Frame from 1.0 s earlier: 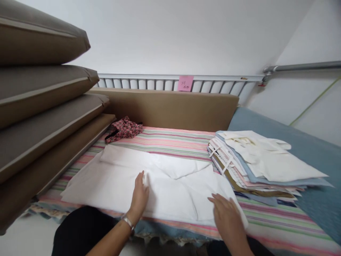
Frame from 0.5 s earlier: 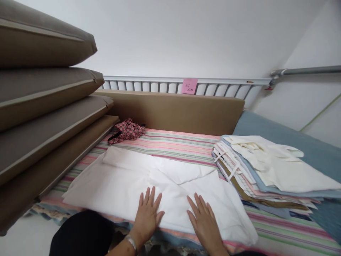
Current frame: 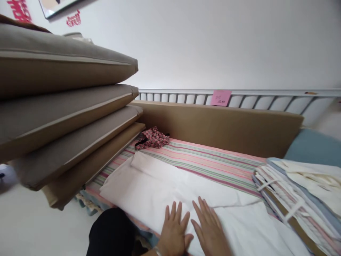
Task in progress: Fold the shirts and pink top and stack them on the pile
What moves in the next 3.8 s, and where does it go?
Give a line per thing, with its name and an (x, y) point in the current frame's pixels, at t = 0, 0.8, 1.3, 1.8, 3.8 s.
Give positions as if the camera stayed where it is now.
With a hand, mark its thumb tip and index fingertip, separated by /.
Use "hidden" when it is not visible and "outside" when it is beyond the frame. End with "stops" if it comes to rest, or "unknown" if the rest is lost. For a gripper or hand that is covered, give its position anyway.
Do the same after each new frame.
white collared shirt: (186, 203) (186, 203) (179, 194) (179, 196) (189, 198)
left hand: (189, 236)/(190, 213) (132, 171)/(130, 166) (134, 165)/(133, 166) (134, 166)/(126, 163) (116, 173)/(113, 173)
right hand: (194, 221)/(193, 203) (182, 212)/(180, 197) unknown

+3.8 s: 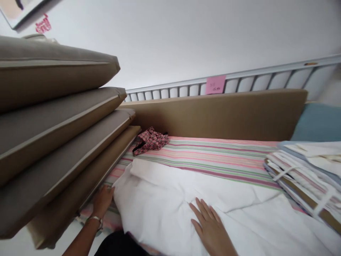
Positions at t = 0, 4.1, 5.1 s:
white collared shirt: (200, 203) (200, 208) (162, 187)
right hand: (193, 221)/(190, 204) (194, 221)/(191, 205) (143, 173)/(142, 173)

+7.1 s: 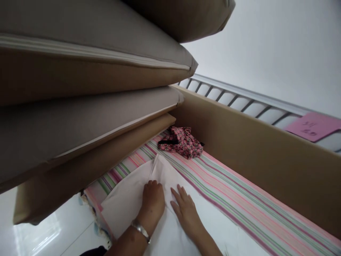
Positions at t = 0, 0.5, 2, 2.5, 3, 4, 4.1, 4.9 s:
white collared shirt: (200, 224) (172, 211) (210, 253) outside outside outside outside outside
left hand: (159, 191)/(161, 191) (158, 191)/(159, 190) (151, 177)/(150, 177) outside outside (206, 244)/(212, 222) (203, 241)/(209, 213) (208, 228)/(219, 212)
right hand: (171, 199)/(170, 187) (154, 167)/(155, 160) (157, 206)/(159, 191) (245, 243)/(216, 247) (231, 239)/(224, 232) outside outside (242, 247)/(241, 231)

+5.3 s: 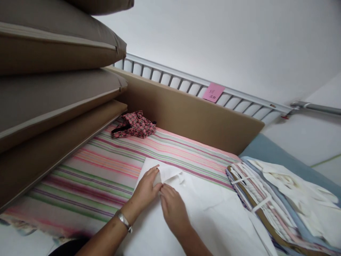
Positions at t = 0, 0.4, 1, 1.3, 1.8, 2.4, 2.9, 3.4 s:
white collared shirt: (189, 212) (187, 212) (190, 215) (190, 215) (195, 216) (203, 234) (203, 231) (207, 237)
left hand: (160, 183)/(161, 169) (164, 198)/(170, 191) (169, 200)/(174, 184) (166, 185)/(167, 186) (163, 199)/(162, 183) outside outside/(174, 246) outside/(176, 245)
right hand: (164, 195)/(157, 187) (185, 180)/(185, 173) (181, 176)/(186, 173) (187, 189)/(187, 176) (168, 188)/(170, 179) (204, 225)/(195, 216) outside/(189, 255) outside

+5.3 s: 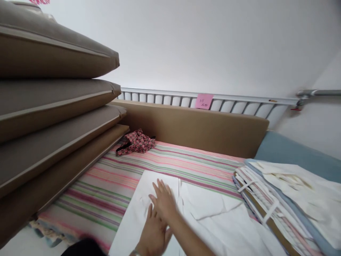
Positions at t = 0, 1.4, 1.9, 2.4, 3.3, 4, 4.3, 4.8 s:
white collared shirt: (192, 217) hidden hidden hidden (161, 219) stops
left hand: (170, 229)/(174, 209) (176, 225)/(175, 207) (199, 224)/(186, 203) (148, 199)/(162, 200) (138, 201)/(138, 202) (136, 251)/(133, 237) (134, 228)/(130, 234) (130, 237)/(123, 238)

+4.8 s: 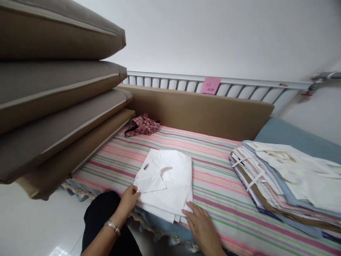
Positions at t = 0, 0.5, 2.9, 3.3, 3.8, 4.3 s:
white collared shirt: (166, 182) (166, 182) (205, 210) (192, 191) (186, 199) (186, 195)
left hand: (143, 191)/(137, 192) (144, 192)/(141, 182) (179, 197)/(175, 192) (157, 173)/(156, 168) (155, 172)/(154, 176) (159, 169)/(157, 172)
right hand: (189, 216)/(182, 211) (178, 216)/(174, 204) (232, 200)/(225, 198) (222, 194)/(217, 192) (223, 192)/(217, 197) (218, 183)/(215, 188)

